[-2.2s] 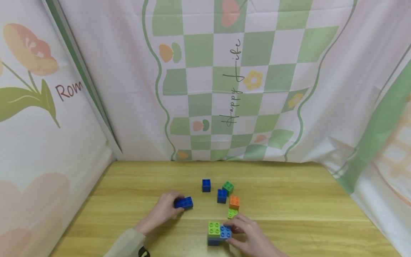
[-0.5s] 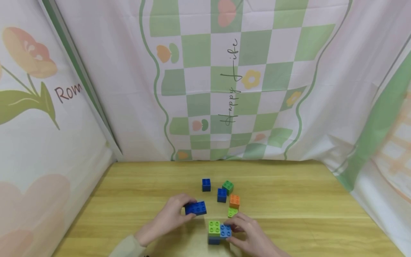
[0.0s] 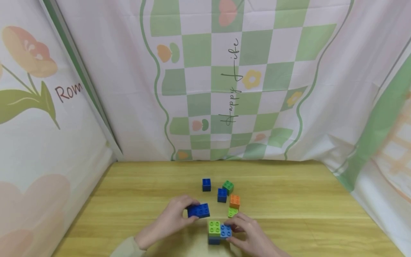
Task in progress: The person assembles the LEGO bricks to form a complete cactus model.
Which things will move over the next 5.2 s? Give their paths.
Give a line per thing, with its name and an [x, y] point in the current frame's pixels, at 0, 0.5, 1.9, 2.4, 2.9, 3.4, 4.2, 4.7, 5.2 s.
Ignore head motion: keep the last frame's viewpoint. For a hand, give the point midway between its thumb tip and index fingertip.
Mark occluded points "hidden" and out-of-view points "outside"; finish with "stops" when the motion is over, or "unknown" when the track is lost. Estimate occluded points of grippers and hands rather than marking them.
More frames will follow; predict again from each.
long blue LEGO brick: [199, 211] [202, 213] [208, 222] stops
left hand: [208, 212] [212, 214] [217, 223] [218, 225] stops

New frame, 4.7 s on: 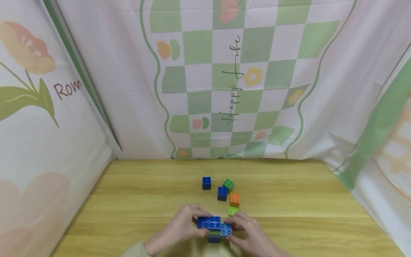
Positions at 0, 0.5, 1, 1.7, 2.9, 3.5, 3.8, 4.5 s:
left hand: [220, 225] [220, 225] [220, 225] [221, 218] [208, 190] [210, 184] [210, 183] [213, 181]

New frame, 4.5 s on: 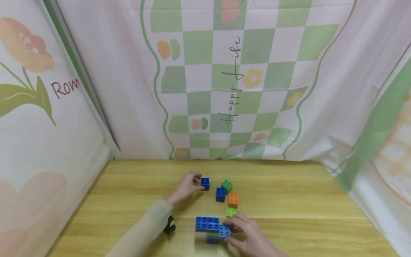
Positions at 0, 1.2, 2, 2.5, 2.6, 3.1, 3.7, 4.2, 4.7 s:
small square blue LEGO brick: [205, 184] [203, 183] [201, 186] [200, 191] [200, 192] [196, 196] [193, 199] [193, 201] [195, 205]
left hand: [212, 182] [211, 182] [210, 184] [208, 190] [208, 190] [203, 194] [202, 196] [201, 198] [203, 203]

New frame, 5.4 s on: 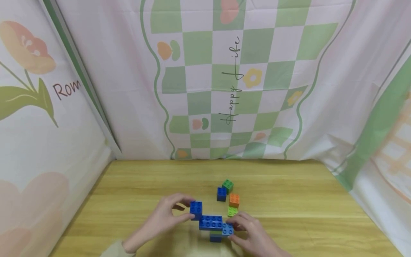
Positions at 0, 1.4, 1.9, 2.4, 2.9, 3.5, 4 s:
left hand: [204, 208] [206, 214] stops
right hand: [235, 230] [235, 231] [235, 231] [233, 230] [229, 223] stops

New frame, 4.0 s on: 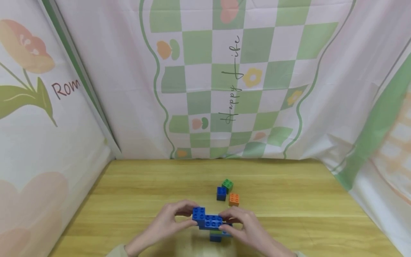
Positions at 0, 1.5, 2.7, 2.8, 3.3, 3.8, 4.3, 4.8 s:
left hand: [208, 215] [208, 216] [209, 216] [209, 217] [210, 216] [214, 222] [216, 223] [217, 224]

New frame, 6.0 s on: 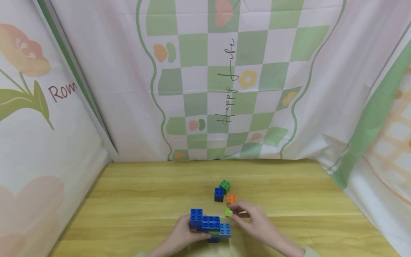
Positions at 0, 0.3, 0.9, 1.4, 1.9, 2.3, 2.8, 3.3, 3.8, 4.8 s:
small lime green LEGO brick: [229, 212] [229, 212] [229, 212] [229, 212] [230, 211] [230, 212] [230, 213] [232, 214] [232, 215] [231, 220]
right hand: [236, 213] [241, 213] [243, 215] [242, 214] [240, 214] [240, 216] [240, 215] [243, 216] [243, 217] [241, 222]

